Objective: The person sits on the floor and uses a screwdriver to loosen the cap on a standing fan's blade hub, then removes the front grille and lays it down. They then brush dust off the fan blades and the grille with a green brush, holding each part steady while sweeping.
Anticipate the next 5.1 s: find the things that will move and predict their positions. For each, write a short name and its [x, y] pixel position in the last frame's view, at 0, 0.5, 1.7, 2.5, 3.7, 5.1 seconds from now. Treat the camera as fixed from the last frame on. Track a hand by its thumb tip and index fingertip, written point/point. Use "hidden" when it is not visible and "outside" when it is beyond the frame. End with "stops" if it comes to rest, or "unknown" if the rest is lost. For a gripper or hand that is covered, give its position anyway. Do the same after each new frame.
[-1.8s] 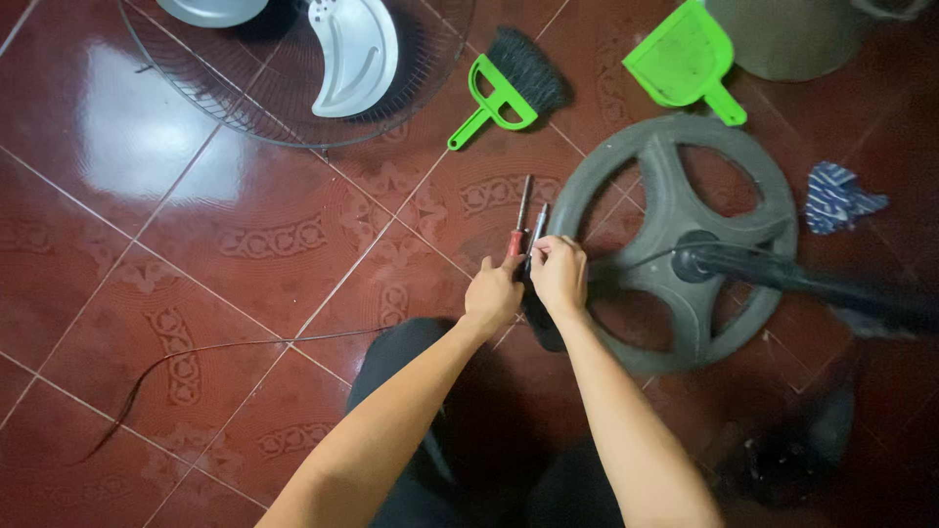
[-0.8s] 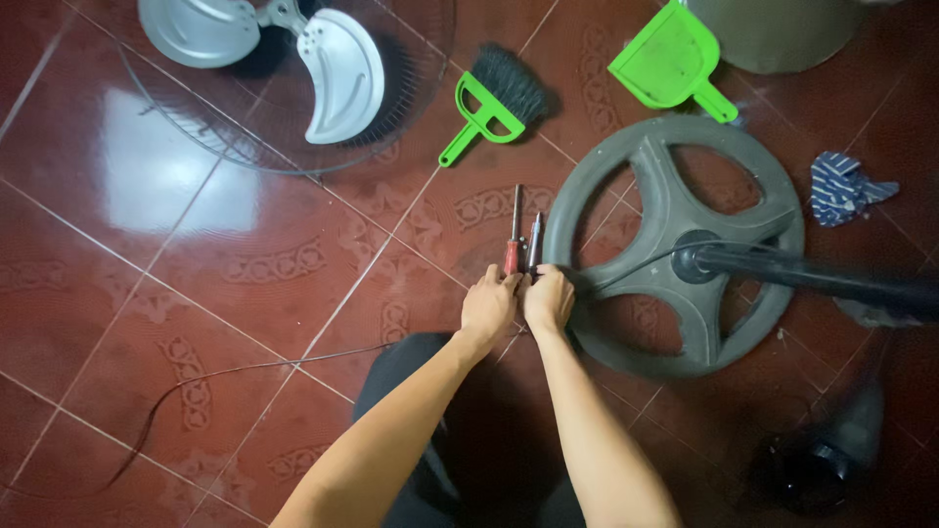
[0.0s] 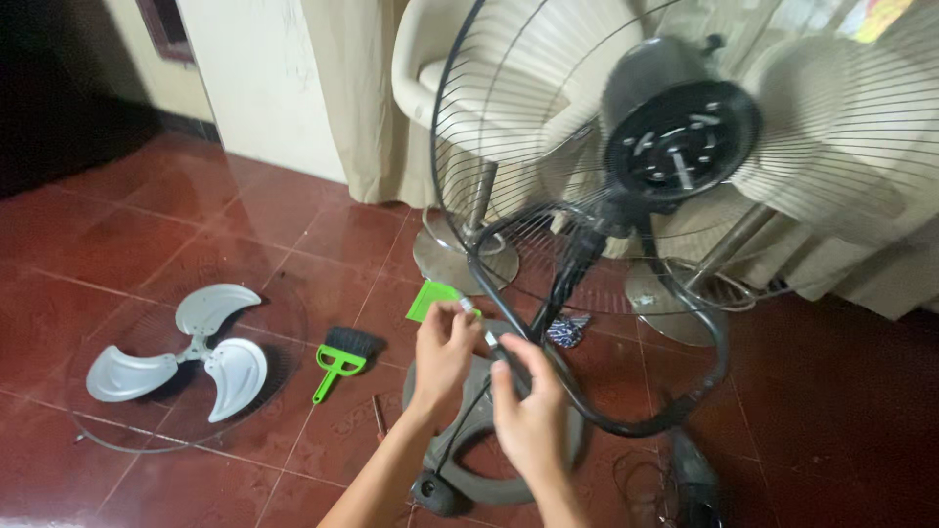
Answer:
black-handled socket screwdriver: [496, 346] [676, 232] [657, 213] [652, 202] [646, 188] [641, 186]
black wire rear fan grille with center plate: [690, 125] [712, 104] [723, 108] [723, 111] [711, 104] [701, 109]
left hand: [471, 321]/[468, 315] [510, 243]/[500, 230] [517, 248]/[516, 223] [521, 248]/[522, 225] [529, 248]/[531, 230] [516, 240]/[520, 227]
right hand: [500, 366]/[506, 341] [684, 253]/[700, 224] [672, 232]/[668, 208] [661, 217]/[665, 197] [660, 212]/[673, 202] [644, 214]/[653, 197]

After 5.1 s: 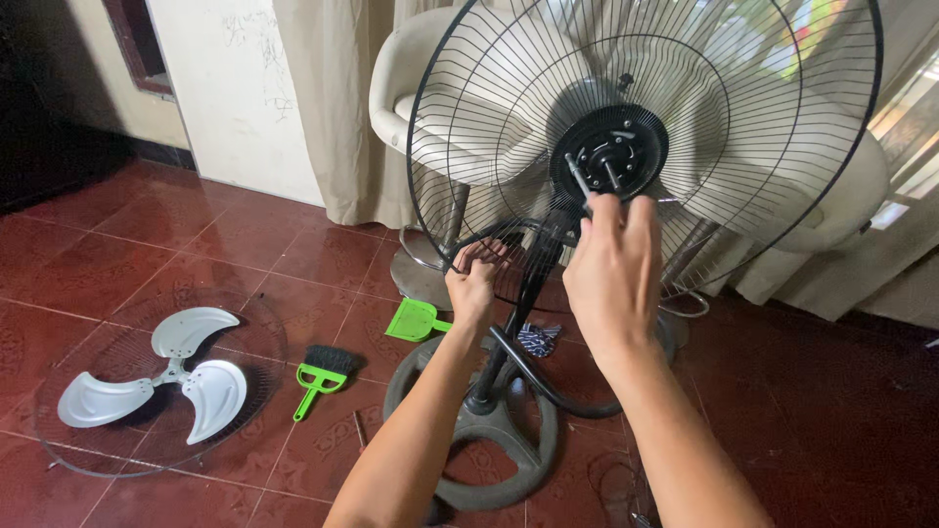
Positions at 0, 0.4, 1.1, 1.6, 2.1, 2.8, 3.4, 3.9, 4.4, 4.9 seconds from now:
black-handled socket screwdriver: [587, 194] [587, 197] [592, 198] [599, 200] [602, 203] [601, 215] [471, 340] [372, 456] [358, 480] [355, 475]
black wire rear fan grille with center plate: [631, 132] [626, 129] [626, 131] [629, 128] [630, 130] [631, 135] [603, 182] stops
left hand: [483, 254]/[486, 241] [481, 254]/[484, 241] [480, 255]/[483, 240] [480, 253]/[482, 240] [478, 255]/[482, 240] [480, 263]/[480, 238] [460, 315]/[456, 298] [380, 473]/[374, 453] [361, 501]/[357, 488] [360, 499]/[355, 485]
right hand: [590, 216]/[596, 202] [587, 216]/[600, 198] [589, 214]/[608, 199] [587, 218]/[595, 201] [590, 223]/[589, 208] [588, 237]/[593, 213] [501, 359]/[507, 346] [379, 494]/[385, 477] [369, 499]/[369, 504] [367, 495]/[365, 496]

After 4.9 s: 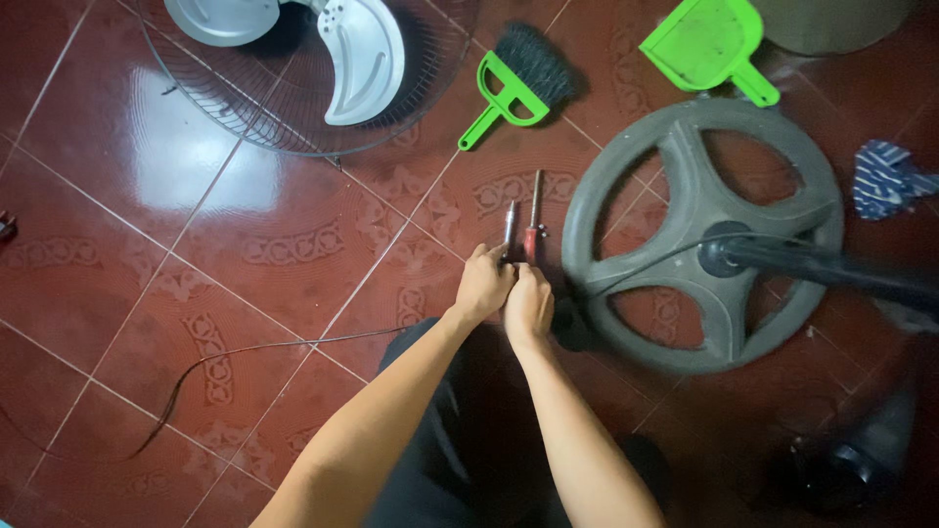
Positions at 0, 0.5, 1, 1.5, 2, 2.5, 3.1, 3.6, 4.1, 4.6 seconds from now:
black-handled socket screwdriver: [509, 239] [523, 294] [560, 443] stops
left hand: [506, 266]/[506, 242] [585, 245]/[597, 220] outside outside outside outside outside outside outside outside
right hand: [516, 272]/[513, 266] [592, 265]/[589, 251] unknown

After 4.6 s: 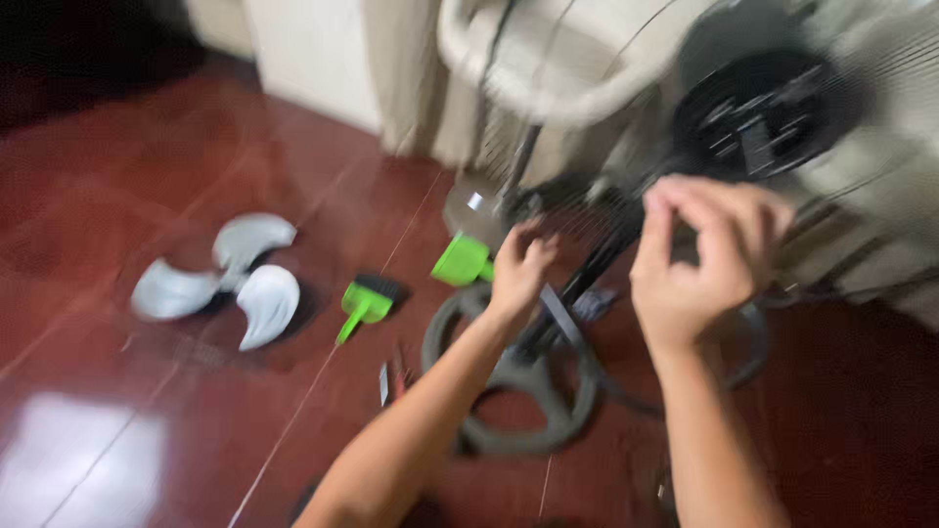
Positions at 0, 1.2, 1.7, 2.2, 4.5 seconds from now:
black-handled socket screwdriver: [384, 390] [395, 408] [394, 411] [410, 360] outside
black wire rear fan grille with center plate: [756, 103] hidden hidden hidden [846, 62]
left hand: [541, 240]/[544, 224] [400, 418]/[383, 410] [396, 417]/[383, 410] [414, 367]/[410, 366] outside
right hand: [656, 189]/[664, 189] [398, 398]/[398, 391] [397, 397]/[396, 389] [421, 374]/[420, 369] [868, 169]/[881, 145]

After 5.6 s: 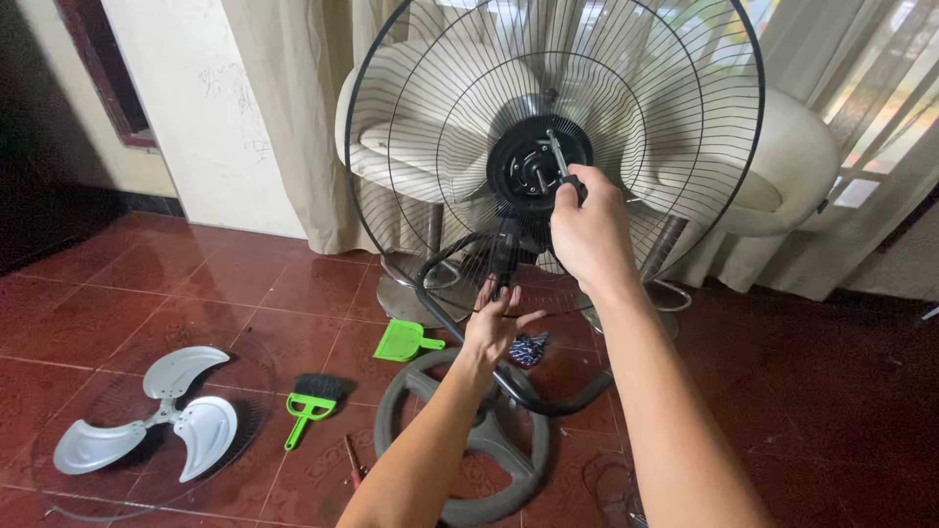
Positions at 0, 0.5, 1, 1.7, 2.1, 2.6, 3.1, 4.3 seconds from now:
right hand: [565, 178]/[571, 162] [584, 176]/[583, 161] [577, 180]/[581, 158] [591, 189]/[603, 175] [587, 178]/[602, 184] [584, 172]/[593, 159] [574, 172]/[572, 162] [580, 177]/[583, 167]

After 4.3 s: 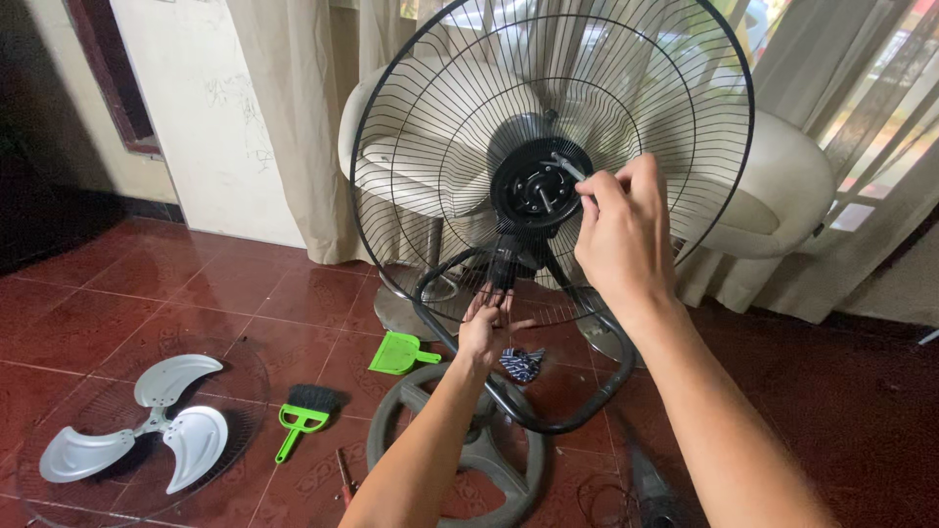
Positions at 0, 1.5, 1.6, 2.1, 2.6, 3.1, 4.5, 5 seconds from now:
black-handled socket screwdriver: [581, 177] [581, 182] [580, 181] [583, 183] [586, 187] [587, 200] [585, 228] [588, 240]
black wire rear fan grille with center plate: [549, 158] [547, 159] [549, 158] [546, 159] [546, 160] [543, 171] [539, 178] [534, 178]
left hand: [500, 313]/[491, 280] [500, 316]/[491, 282] [501, 317]/[492, 283] [500, 316]/[491, 283] [498, 319]/[488, 286] [498, 328]/[487, 296] [495, 215]/[535, 217] [495, 193]/[545, 203]
right hand: [586, 197]/[589, 188] [581, 196]/[586, 185] [585, 204]/[585, 196] [587, 201]/[599, 181] [589, 206]/[594, 198] [590, 218]/[594, 208] [588, 245]/[596, 236] [592, 253]/[600, 248]

